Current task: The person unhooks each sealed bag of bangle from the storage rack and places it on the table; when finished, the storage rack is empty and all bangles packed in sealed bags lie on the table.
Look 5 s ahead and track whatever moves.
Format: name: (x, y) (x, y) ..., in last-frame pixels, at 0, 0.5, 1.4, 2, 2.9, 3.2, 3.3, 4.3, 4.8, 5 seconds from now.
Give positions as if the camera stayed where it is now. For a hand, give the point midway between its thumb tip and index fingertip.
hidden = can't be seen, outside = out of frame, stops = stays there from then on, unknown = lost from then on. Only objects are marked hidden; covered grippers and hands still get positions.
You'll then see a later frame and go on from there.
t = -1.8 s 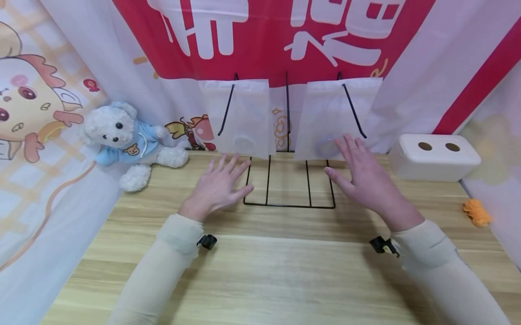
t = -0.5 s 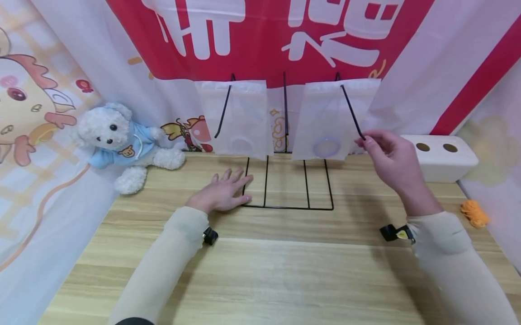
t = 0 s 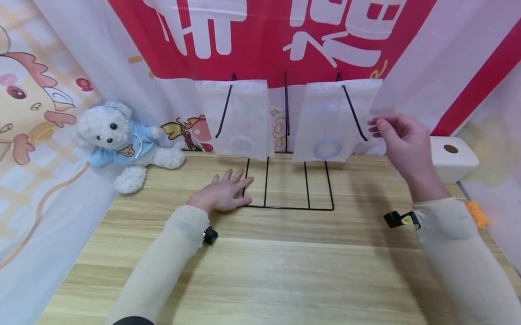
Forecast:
sealed bag with pale purple bangle: (334, 121) (334, 121) (333, 121) (335, 121) (336, 122) (337, 122) (337, 123) (344, 125) (343, 129) (343, 131)
right hand: (370, 119) (374, 101) (370, 94) (373, 93) (374, 93) (373, 94) (373, 94) (382, 95) (383, 100) (384, 102)

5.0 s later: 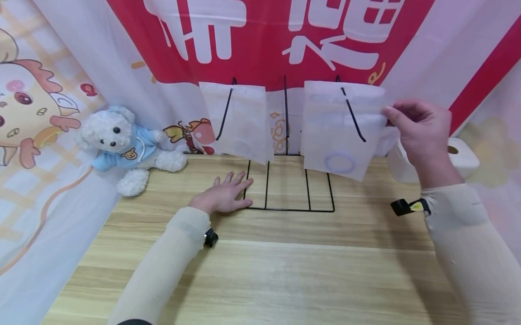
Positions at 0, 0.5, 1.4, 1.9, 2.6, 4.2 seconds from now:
sealed bag with pale purple bangle: (342, 133) (342, 145) (348, 161) (353, 168) (357, 178) (422, 215)
right hand: (382, 104) (385, 113) (393, 127) (398, 136) (410, 147) (463, 179)

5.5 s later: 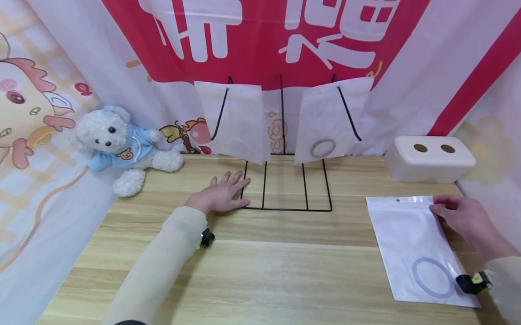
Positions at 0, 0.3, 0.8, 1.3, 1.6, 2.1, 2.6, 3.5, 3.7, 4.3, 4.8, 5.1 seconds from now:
sealed bag with pale purple bangle: (418, 247) (421, 248) (419, 248) (418, 250) (394, 247) stops
right hand: (429, 203) (429, 204) (429, 205) (429, 206) (432, 199) (417, 173) (391, 153) (374, 115) (372, 105) (368, 88) stops

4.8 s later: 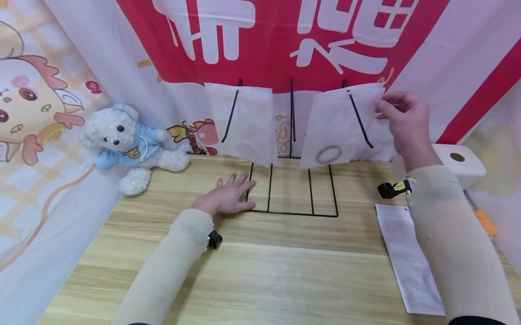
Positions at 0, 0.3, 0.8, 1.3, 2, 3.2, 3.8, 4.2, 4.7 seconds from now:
sealed bag with dark brown bangle: (339, 126) (342, 127) (344, 128) (343, 132) (350, 141) (357, 164) (360, 176) (363, 182) (369, 197)
right hand: (374, 96) (378, 96) (381, 99) (381, 102) (388, 106) (401, 131) (407, 143) (415, 151) (423, 167)

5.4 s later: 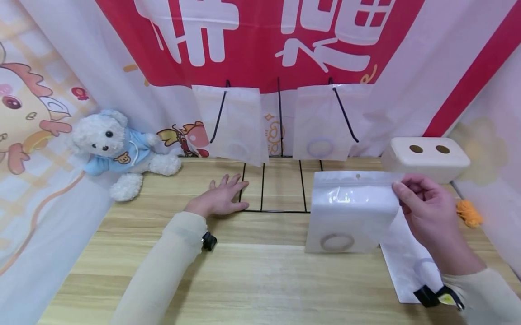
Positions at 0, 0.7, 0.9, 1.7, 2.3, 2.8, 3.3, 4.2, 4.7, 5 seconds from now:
sealed bag with dark brown bangle: (352, 212) (342, 232) (347, 237) (346, 241) (346, 246) stops
right hand: (390, 183) (365, 188) (363, 190) (359, 193) (358, 198) (360, 197) (361, 194) (369, 153) (375, 111) (376, 94)

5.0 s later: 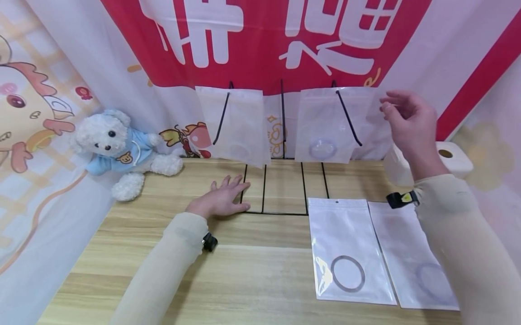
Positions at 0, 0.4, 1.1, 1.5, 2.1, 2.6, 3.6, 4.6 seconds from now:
sealed bag with lavender bangle: (333, 125) (333, 125) (332, 126) (333, 129) (337, 139) (341, 150) (347, 169) (349, 184)
right hand: (379, 97) (368, 88) (366, 91) (367, 92) (375, 100) (384, 112) (398, 134) (405, 152)

